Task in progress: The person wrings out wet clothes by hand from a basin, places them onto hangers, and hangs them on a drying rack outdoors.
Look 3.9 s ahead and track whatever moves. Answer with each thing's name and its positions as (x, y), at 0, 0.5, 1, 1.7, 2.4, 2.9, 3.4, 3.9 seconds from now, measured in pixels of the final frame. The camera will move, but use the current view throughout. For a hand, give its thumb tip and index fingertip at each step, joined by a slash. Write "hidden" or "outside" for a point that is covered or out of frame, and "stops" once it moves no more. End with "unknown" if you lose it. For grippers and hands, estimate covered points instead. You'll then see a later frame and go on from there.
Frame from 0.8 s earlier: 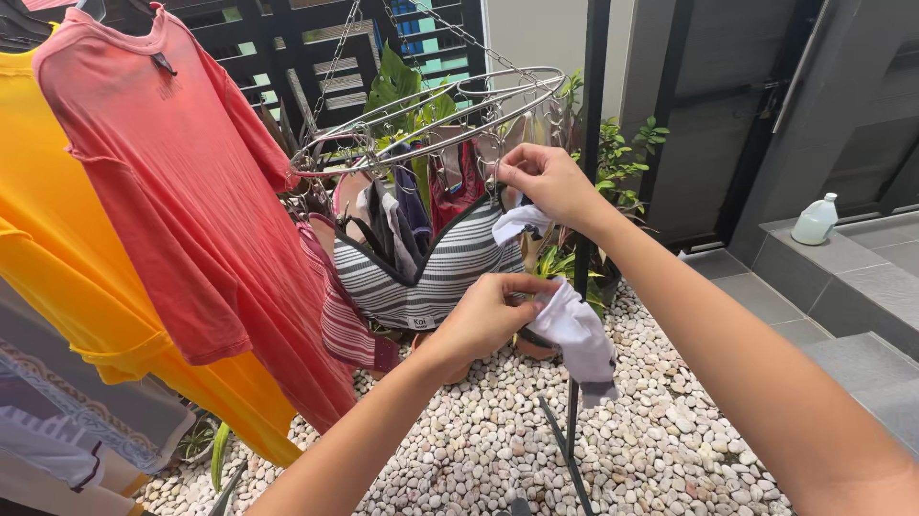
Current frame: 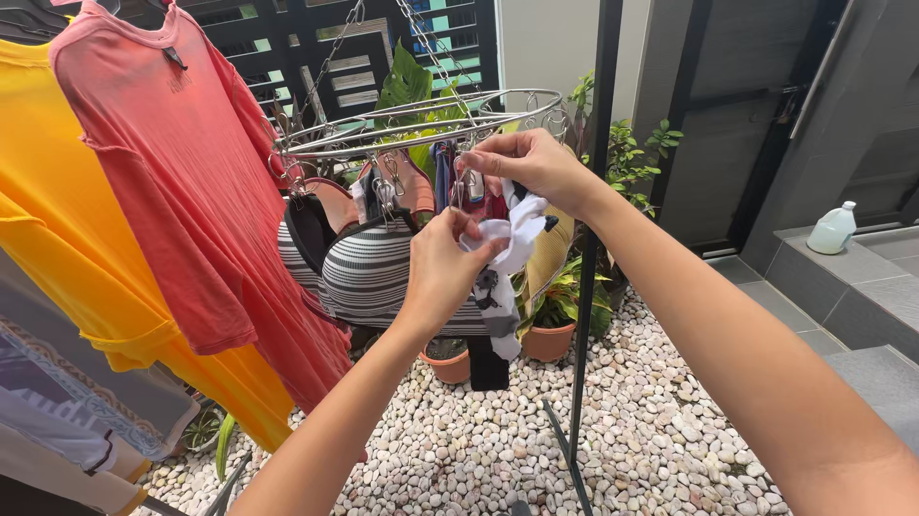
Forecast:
white sock with gray toe: (495, 294) (414, 294) (387, 307) (402, 284) (473, 225) stops
white sock with gray toe: (527, 225) (459, 242) (452, 254) (459, 257) (554, 280) (588, 275) (565, 271) (464, 252)
round metal clip hanger with laundry: (419, 125) (400, 128) (397, 132) stops
left hand: (504, 247)/(474, 245) (432, 253)/(389, 251) (410, 266)/(367, 258) (420, 240)/(380, 231) (521, 290)/(508, 277) (578, 206)/(563, 196) (532, 203)/(522, 198) (479, 224)/(480, 206)
right hand: (472, 161)/(466, 166) (403, 189)/(416, 190) (394, 205)/(411, 212) (402, 210)/(408, 214) (549, 261)/(567, 281) (574, 235)/(554, 212) (541, 219)/(532, 227) (548, 196)/(554, 173)

